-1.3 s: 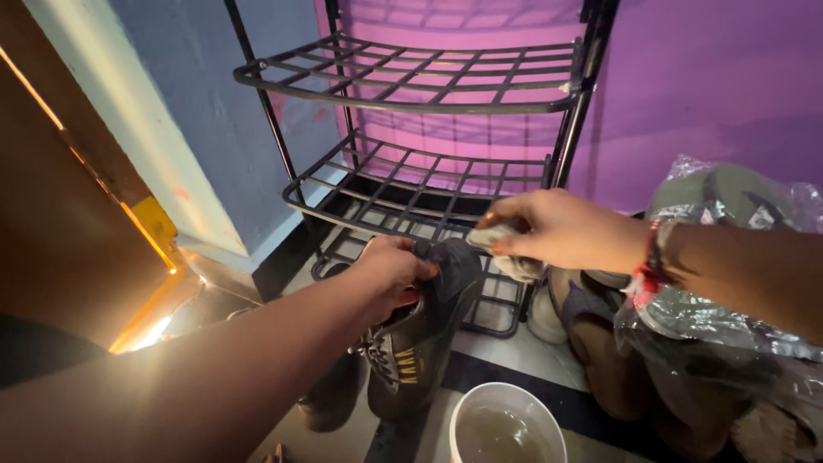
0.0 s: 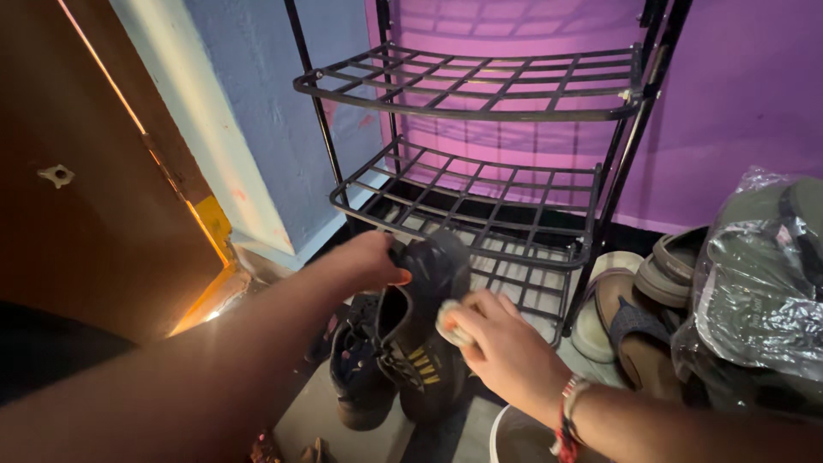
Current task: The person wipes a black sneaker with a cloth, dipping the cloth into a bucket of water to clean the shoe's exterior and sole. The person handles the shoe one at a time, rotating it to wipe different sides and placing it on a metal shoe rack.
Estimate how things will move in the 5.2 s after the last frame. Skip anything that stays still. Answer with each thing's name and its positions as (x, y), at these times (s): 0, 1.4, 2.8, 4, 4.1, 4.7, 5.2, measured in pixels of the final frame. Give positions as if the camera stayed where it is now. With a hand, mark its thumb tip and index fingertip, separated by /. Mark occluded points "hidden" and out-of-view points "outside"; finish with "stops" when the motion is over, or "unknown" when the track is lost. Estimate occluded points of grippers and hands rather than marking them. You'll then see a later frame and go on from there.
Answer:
black sneaker with yellow stripes: (427, 328) (424, 332) (447, 344) (437, 340) (439, 341) (450, 349) (460, 347)
beige cleaning cloth: (451, 324) (454, 325) (470, 260) (535, 285) (526, 244) (528, 317) (484, 275)
left hand: (408, 282)/(397, 259) (418, 282)/(405, 255) (448, 297)/(439, 255) (424, 286)/(432, 261) (426, 290)/(438, 263) (439, 306)/(458, 276) (453, 289)/(452, 278)
right hand: (466, 348)/(445, 321) (454, 332)/(443, 304) (473, 279)/(464, 252) (534, 273)/(534, 248) (528, 228)/(511, 214) (488, 294)/(481, 284) (483, 269)/(468, 255)

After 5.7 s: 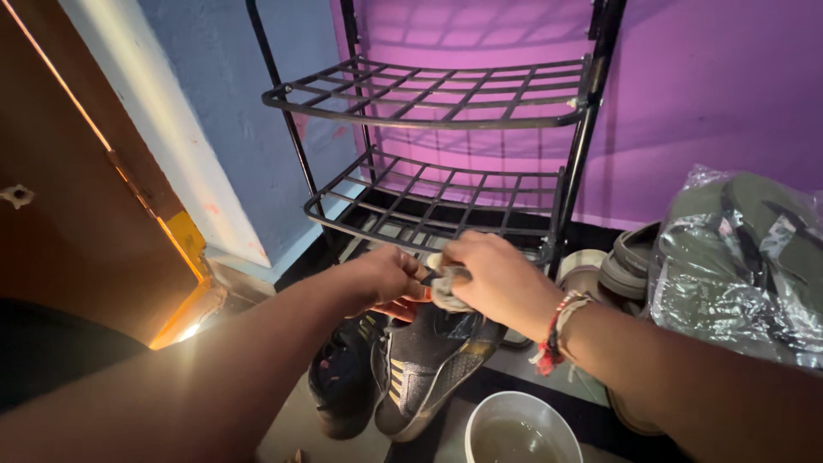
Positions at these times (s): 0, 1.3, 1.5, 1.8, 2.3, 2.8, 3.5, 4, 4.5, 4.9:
black sneaker with yellow stripes: (435, 354) (412, 333) (434, 328) (440, 331) (409, 353) (417, 307) (381, 193) (420, 245) (449, 247) (451, 234)
beige cleaning cloth: (446, 286) (442, 328) (451, 226) (444, 262) (453, 341) (485, 308) (478, 166) (432, 250) (467, 226) (434, 252)
left hand: (429, 295)/(432, 287) (407, 270)/(405, 272) (427, 275)/(414, 277) (424, 288)/(428, 283) (424, 285)/(406, 303) (418, 234)/(413, 260) (316, 112)/(336, 133) (362, 239)/(378, 247) (429, 245)/(411, 247) (434, 262)/(404, 226)
right hand: (457, 280)/(446, 266) (454, 335)/(445, 322) (459, 213)/(451, 188) (447, 247)/(442, 243) (438, 309)/(436, 313) (471, 269)/(468, 275) (482, 151)/(477, 144) (440, 257)/(423, 236) (473, 222)/(464, 211) (439, 249)/(430, 241)

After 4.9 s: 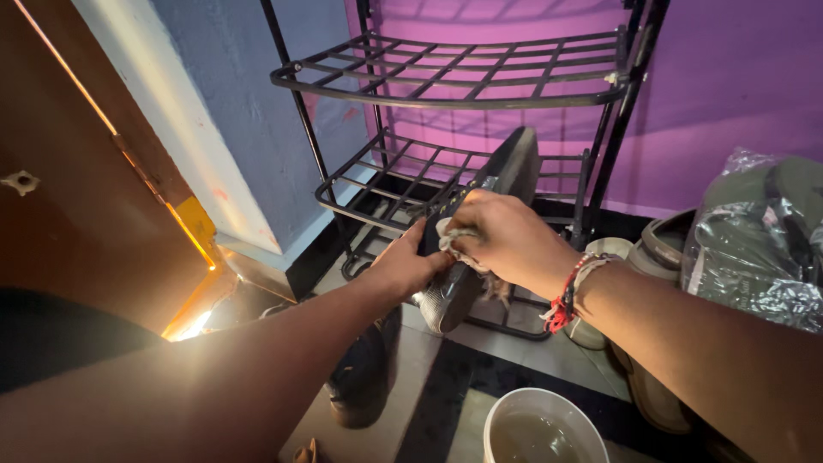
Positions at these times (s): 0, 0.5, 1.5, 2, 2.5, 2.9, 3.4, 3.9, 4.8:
black sneaker with yellow stripes: (473, 225) (473, 235) (479, 249) (525, 203) (494, 232) (488, 233) (480, 243) (481, 237) (505, 253)
beige cleaning cloth: (458, 244) (487, 186) (486, 230) (470, 252) (526, 193) (527, 198) (492, 218) (490, 195) (566, 170)
left hand: (455, 254)/(422, 215) (461, 265)/(434, 217) (479, 301)/(446, 223) (472, 300)/(446, 230) (471, 297)/(443, 224) (467, 296)/(439, 225) (486, 269)/(467, 213) (493, 263)/(451, 199) (477, 195)/(469, 224)
right hand: (463, 242)/(454, 233) (486, 190)/(482, 190) (490, 213)/(480, 217) (470, 251)/(457, 238) (533, 175)/(521, 172) (530, 178)/(521, 172) (504, 187)/(488, 182) (500, 179)/(487, 168) (595, 149)/(588, 153)

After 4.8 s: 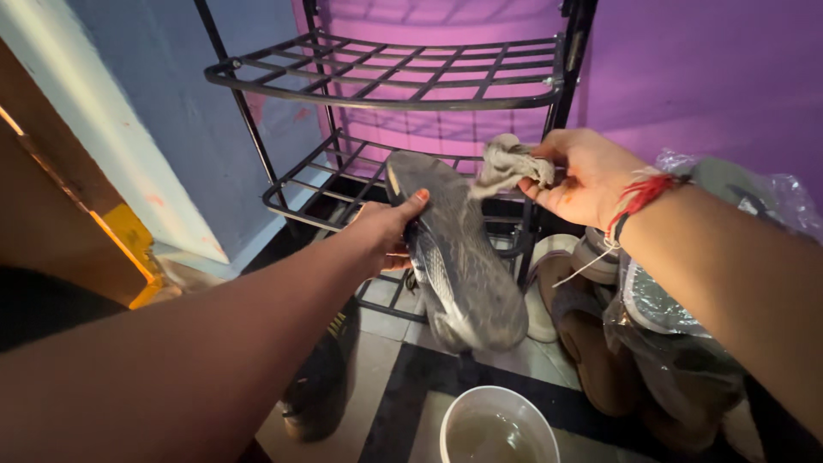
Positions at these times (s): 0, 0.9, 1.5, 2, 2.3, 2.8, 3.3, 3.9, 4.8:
black sneaker with yellow stripes: (457, 251) (457, 244) (423, 225) (420, 244) (412, 220) stops
beige cleaning cloth: (511, 167) (531, 290) (478, 222) (409, 223) (476, 235) (426, 222) (510, 327) (468, 424) hidden
left hand: (426, 194)/(420, 223) (440, 193)/(443, 218) (462, 280)/(376, 214) (447, 286)/(389, 225) (433, 278)/(366, 200) (449, 278)/(387, 219) (443, 277)/(378, 217) (440, 278)/(374, 223) (443, 281)/(382, 218)
right hand: (536, 147)/(531, 150) (544, 279)/(527, 276) (496, 198)/(485, 203) (420, 235)/(395, 213) (459, 213)/(455, 213) (428, 233)/(426, 210) (499, 301)/(507, 304) (506, 452)/(487, 451) outside/(480, 455)

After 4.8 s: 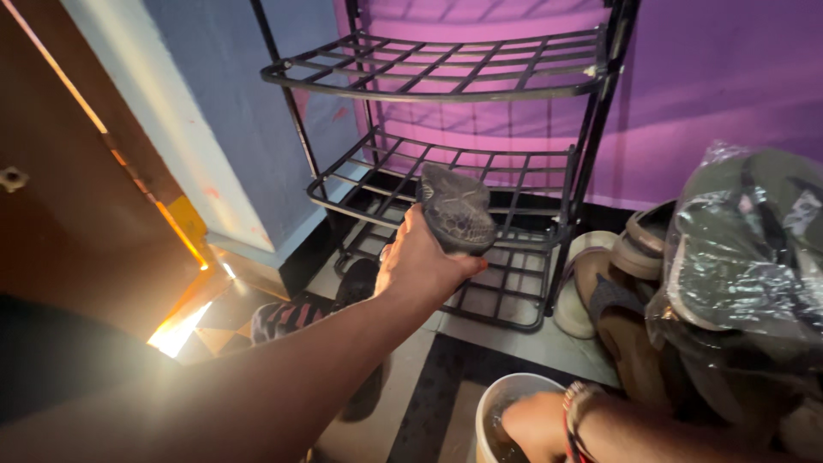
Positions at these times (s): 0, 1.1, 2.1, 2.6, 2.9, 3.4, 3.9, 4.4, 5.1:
black sneaker with yellow stripes: (457, 211) (465, 223) (458, 220) (463, 223) stops
beige cleaning cloth: hidden (581, 430) (518, 423) (549, 433) (548, 433) (547, 451) outside (550, 433) (544, 431)
left hand: (485, 268)/(426, 207) (488, 272)/(428, 223) (484, 270)/(425, 228) (489, 271)/(426, 228) (489, 271)/(430, 229) (487, 271)/(428, 228) (484, 271)/(425, 227) (485, 263)/(426, 224) (486, 271)/(431, 231)
right hand: outside/(516, 451) (576, 400)/(556, 395) outside (550, 431)/(541, 404) (535, 424)/(530, 428) outside/(501, 457) outside/(519, 439) (524, 423)/(507, 412) (516, 432)/(504, 415)

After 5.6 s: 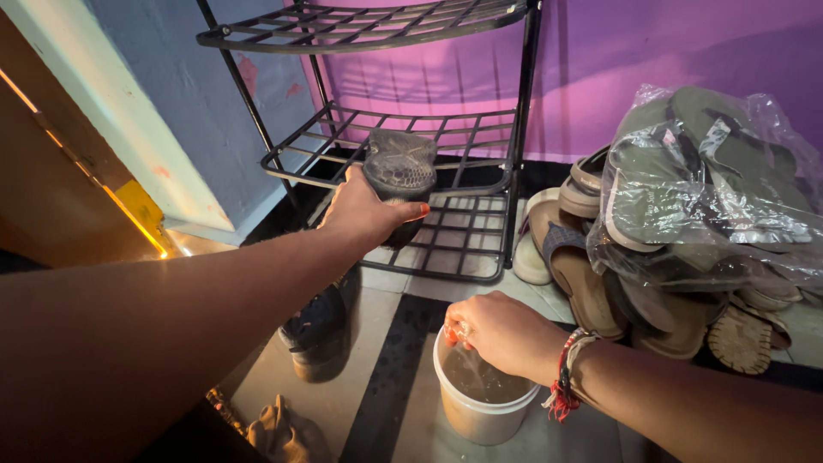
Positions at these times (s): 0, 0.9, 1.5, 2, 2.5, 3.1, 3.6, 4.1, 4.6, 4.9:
black sneaker with yellow stripes: (400, 168) (398, 170) (400, 171) (400, 171) (398, 172) (394, 168) (418, 162) (436, 152) (437, 161) (400, 156)
beige cleaning cloth: (464, 338) (497, 321) (463, 314) (479, 319) (495, 323) (478, 282) (458, 348) (489, 112) (474, 110) (426, 128)
left hand: (425, 210)/(374, 180) (423, 212)/(367, 180) (425, 213)/(371, 183) (426, 214)/(372, 184) (429, 207)/(343, 162) (422, 195)/(339, 168) (411, 192)/(400, 190) (415, 141)/(413, 136) (425, 117)/(425, 110) (407, 90)/(408, 82)
right hand: (463, 332)/(460, 341) (471, 307)/(463, 312) (452, 305)/(468, 325) (456, 307)/(470, 333) (477, 335)/(461, 325) (457, 285)/(487, 315) (454, 343)/(462, 333) (467, 112)/(472, 100) (462, 116)/(467, 111) (433, 139)/(414, 105)

